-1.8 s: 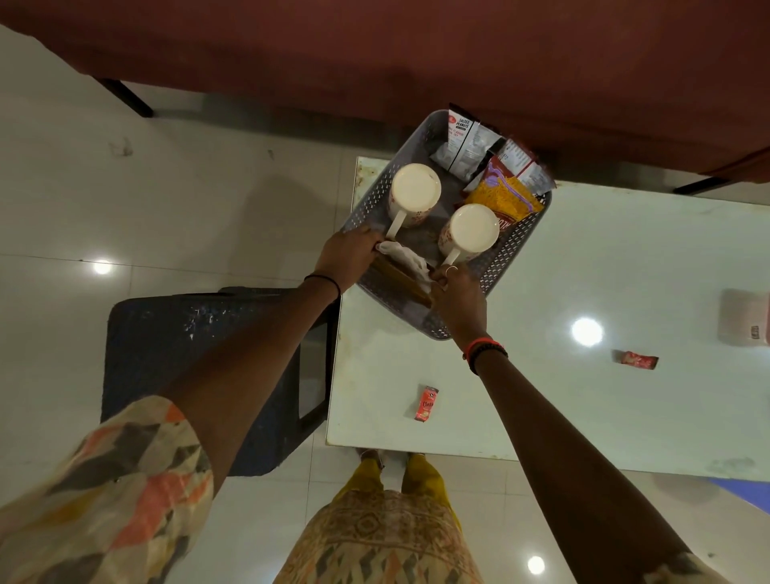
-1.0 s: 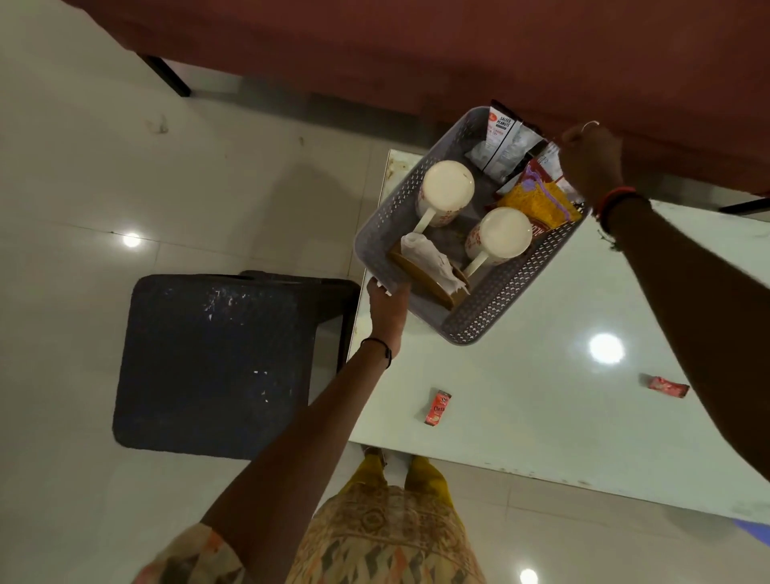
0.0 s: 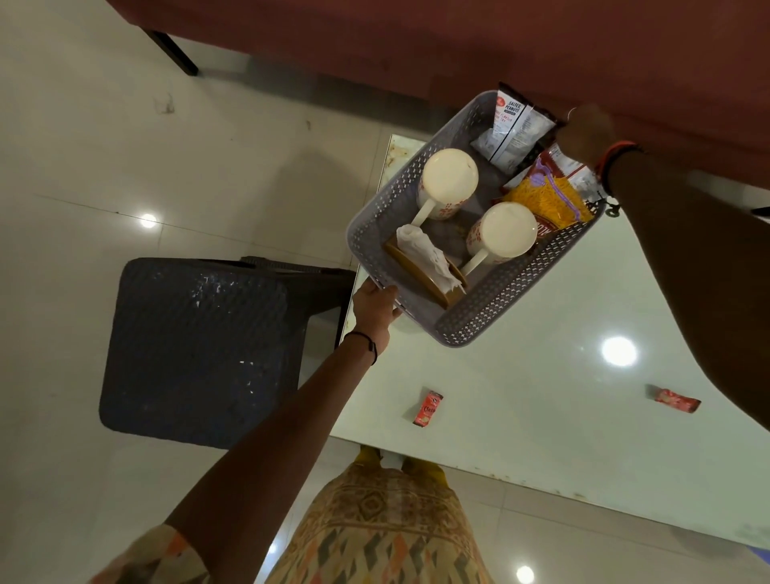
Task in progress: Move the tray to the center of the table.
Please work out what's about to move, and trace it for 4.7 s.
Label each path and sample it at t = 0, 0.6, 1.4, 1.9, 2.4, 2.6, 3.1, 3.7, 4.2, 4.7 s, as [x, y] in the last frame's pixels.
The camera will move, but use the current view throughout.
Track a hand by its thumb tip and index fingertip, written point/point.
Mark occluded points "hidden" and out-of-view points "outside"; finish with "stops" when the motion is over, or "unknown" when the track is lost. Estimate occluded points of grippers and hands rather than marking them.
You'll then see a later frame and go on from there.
gray perforated plastic tray: [474, 222] [474, 278] [480, 443] [572, 549] [757, 518] outside outside [718, 313] [712, 315] [729, 322]
brown woven tissue holder: [426, 264] [409, 296] [387, 426] [452, 468] [649, 476] [690, 448] [689, 338] [649, 299] stops
left hand: [403, 287]/[395, 277] [372, 308]/[372, 297] [328, 418]/[339, 419] [405, 473]/[416, 486] [604, 447]/[604, 444] [657, 421]/[647, 415] [668, 297]/[664, 302] [621, 274]/[611, 268] [618, 272]/[624, 273] [617, 286]/[608, 287]
right hand: [571, 131]/[571, 143] [596, 228]/[595, 233] [655, 429]/[639, 428] unknown

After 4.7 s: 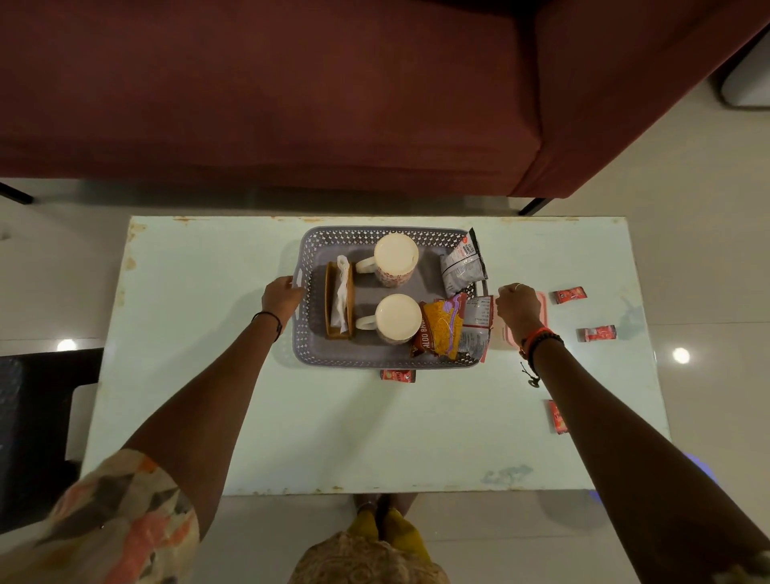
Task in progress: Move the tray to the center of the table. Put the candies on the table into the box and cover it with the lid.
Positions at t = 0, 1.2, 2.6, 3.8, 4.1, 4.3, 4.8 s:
pink lid: [533, 315] [533, 315] [530, 324] [556, 313] [562, 255] [539, 263] [532, 267]
left hand: [302, 291]/[303, 293] [521, 387]/[514, 372] [536, 355]/[536, 289] [557, 359]/[538, 323] [533, 397]/[511, 370] [515, 393]/[496, 371] [454, 416]/[454, 402]
right hand: [506, 296]/[496, 301] [565, 372]/[569, 374] [546, 310]/[542, 292] [586, 308]/[595, 301] [585, 277]/[590, 271] [563, 280]/[565, 275] [572, 360]/[569, 354]

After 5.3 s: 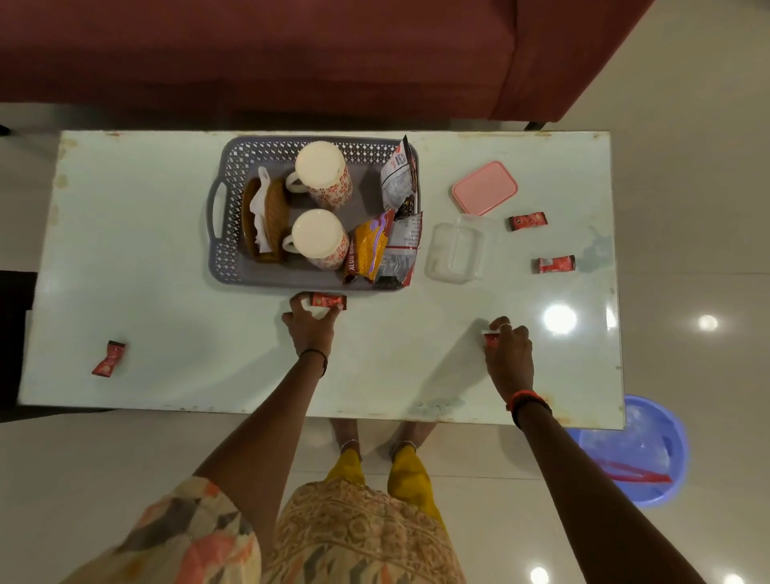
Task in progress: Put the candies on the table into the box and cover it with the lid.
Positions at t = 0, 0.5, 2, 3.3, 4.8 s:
red wrapped candy: [327, 301] [352, 319] [467, 245] hidden hidden
red wrapped candy: [492, 341] [496, 308] [483, 249] hidden hidden
red wrapped candy: [556, 264] [556, 264] [546, 247] [478, 269] hidden
red wrapped candy: [527, 220] [527, 220] [527, 220] [539, 200] hidden
left hand: [342, 310]/[311, 300] [367, 324]/[356, 326] [480, 194]/[462, 200] [535, 206]/[523, 194] [131, 380]/[106, 365]
right hand: [495, 343]/[496, 330] [506, 301]/[506, 291] [548, 259]/[555, 252] [556, 277]/[548, 270] [327, 338]/[321, 329]

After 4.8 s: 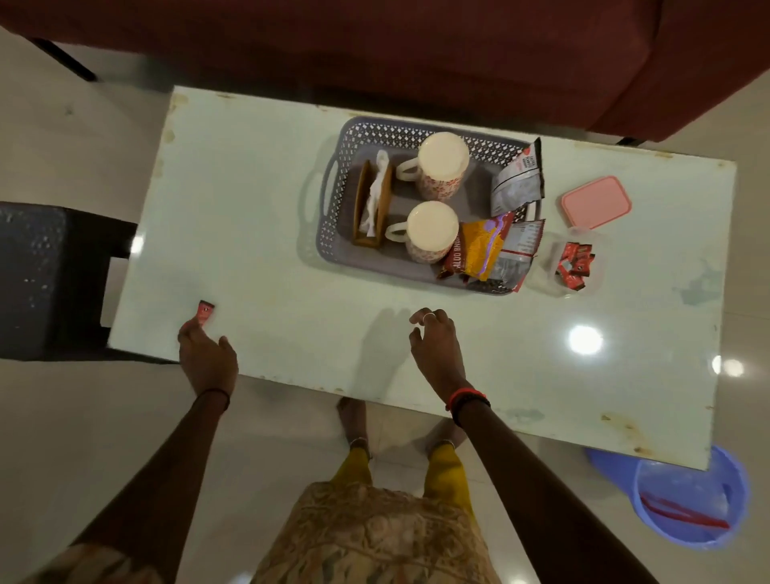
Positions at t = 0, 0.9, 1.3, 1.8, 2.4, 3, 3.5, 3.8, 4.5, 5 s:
pink lid: [594, 202] [594, 202] [594, 202] [594, 202] [586, 205] [626, 230] [659, 279] [604, 283] [578, 278] [582, 280]
clear plastic box: [570, 265] [570, 265] [570, 265] [570, 265] [569, 264] [565, 269] [567, 278] [567, 277] [569, 285] [570, 287]
red wrapped candy: [203, 314] [395, 339] [588, 301] [618, 251] hidden hidden hidden hidden hidden hidden
left hand: [221, 343]/[199, 324] [404, 351]/[401, 337] [566, 312]/[558, 293] [591, 261]/[572, 255] [558, 255]/[553, 239] [551, 262]/[547, 255] [551, 275]/[550, 256] [551, 277]/[556, 245] [558, 284]/[567, 243] [565, 295]/[575, 246]
right hand: [421, 332]/[414, 321] [481, 323]/[475, 315] [591, 311]/[583, 302] [622, 274]/[612, 263] [606, 214]/[579, 183] [618, 257]/[652, 218] [635, 291]/[634, 284] [599, 298]/[624, 285] [600, 305]/[588, 306] [600, 305]/[586, 310]

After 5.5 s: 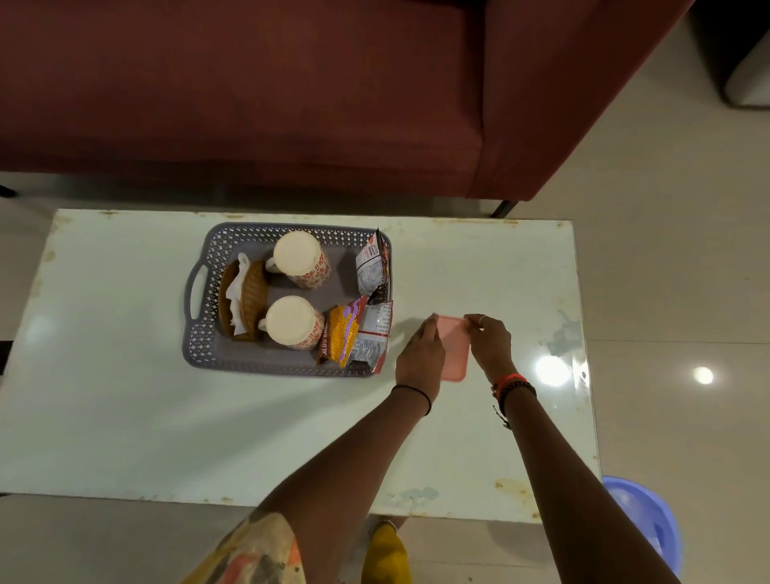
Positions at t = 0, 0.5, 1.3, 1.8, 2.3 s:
pink lid: [450, 348] [452, 347] [447, 347] [444, 336] [418, 307]
clear plastic box: [448, 353] [449, 352] [443, 352] [442, 341] [417, 313]
left hand: [434, 352]/[432, 309] [433, 353]/[434, 310] [422, 370]/[421, 371] [444, 367]/[451, 370] [428, 356]/[422, 340]
right hand: [475, 329]/[466, 322] [475, 330]/[467, 327] [461, 373]/[465, 369] [466, 359]/[467, 347] [447, 335]/[443, 321]

